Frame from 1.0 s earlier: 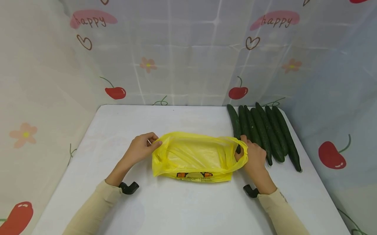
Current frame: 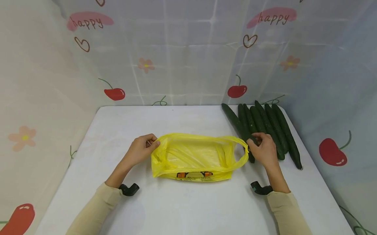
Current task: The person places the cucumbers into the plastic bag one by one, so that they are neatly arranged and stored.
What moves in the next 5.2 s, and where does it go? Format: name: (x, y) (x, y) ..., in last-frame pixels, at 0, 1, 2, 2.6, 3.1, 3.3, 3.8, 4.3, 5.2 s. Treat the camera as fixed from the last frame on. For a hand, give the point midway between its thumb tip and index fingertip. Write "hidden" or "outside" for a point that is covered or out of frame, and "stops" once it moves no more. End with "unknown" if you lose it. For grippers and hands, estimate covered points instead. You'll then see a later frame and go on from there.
slender green cucumber: (240, 129) (241, 124) (212, 140) (197, 138) (195, 141) (194, 147) (192, 147) (196, 147) (195, 150)
left hand: (161, 144) (168, 163) (156, 150) (158, 143) (157, 147) (156, 148) (162, 149) (166, 147) (163, 160)
right hand: (253, 138) (264, 133) (238, 142) (217, 137) (215, 141) (216, 148) (216, 148) (216, 147) (215, 154)

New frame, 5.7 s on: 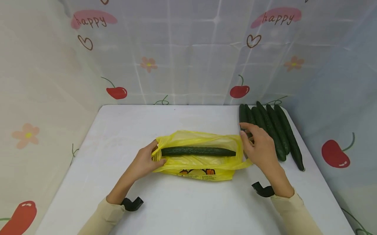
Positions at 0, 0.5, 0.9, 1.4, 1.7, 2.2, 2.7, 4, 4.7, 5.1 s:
dark green cucumber: (244, 121) (244, 121) (244, 121) (247, 129) (252, 129) (258, 130) (261, 125) (205, 152) (195, 155) (194, 160)
right hand: (243, 130) (255, 139) (251, 142) (250, 141) (256, 138) (264, 135) (271, 134) (228, 151) (212, 154) (214, 161)

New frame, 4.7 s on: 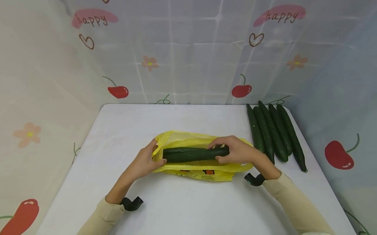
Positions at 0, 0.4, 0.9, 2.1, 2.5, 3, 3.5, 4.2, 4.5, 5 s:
dark green cucumber: (196, 155) (195, 160) (200, 150) (202, 154) (201, 155) (204, 154) stops
long tapered green cucumber: (293, 136) (293, 136) (293, 136) (293, 136) (293, 136) (293, 136) (293, 136) (293, 136) (294, 136) (299, 131)
left hand: (167, 152) (167, 150) (164, 153) (168, 147) stops
right hand: (214, 154) (215, 161) (217, 156) (221, 155) (205, 160) (191, 174) (241, 137) (300, 141) (300, 143) (308, 140)

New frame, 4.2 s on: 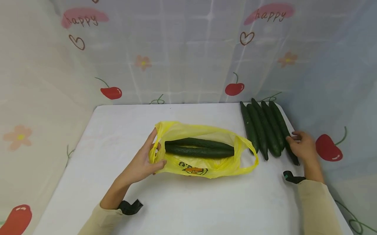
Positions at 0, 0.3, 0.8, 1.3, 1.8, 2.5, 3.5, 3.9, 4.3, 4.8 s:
long tapered green cucumber: (285, 131) (284, 131) (289, 126) (289, 119) (274, 124) (247, 136) (198, 150) (197, 151) (196, 154) (196, 161)
right hand: (292, 136) (292, 138) (299, 135) (303, 134) (293, 140) (271, 147) (215, 151) (208, 153) (209, 158) (213, 165)

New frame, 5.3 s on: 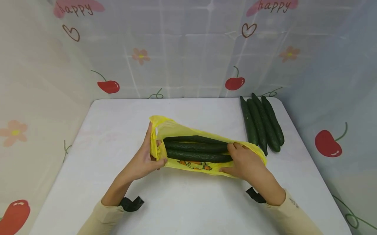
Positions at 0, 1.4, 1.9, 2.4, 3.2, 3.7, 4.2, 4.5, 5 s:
thick green cucumber: (274, 120) (274, 120) (274, 120) (276, 118) (279, 115) (284, 118) hidden (257, 135) (216, 147)
right hand: (226, 161) (265, 121) (283, 122) (281, 124) (283, 123) (285, 127) (276, 133) (262, 138) (232, 145)

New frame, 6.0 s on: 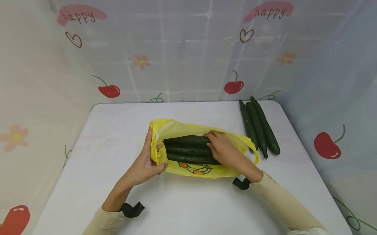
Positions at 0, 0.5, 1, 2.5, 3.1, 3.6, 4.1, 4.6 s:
thick green cucumber: (194, 141) (196, 138) (197, 140) (198, 132) stops
right hand: (206, 141) (207, 136) (206, 138) (208, 132) (212, 135) (267, 118) (270, 129) (271, 129)

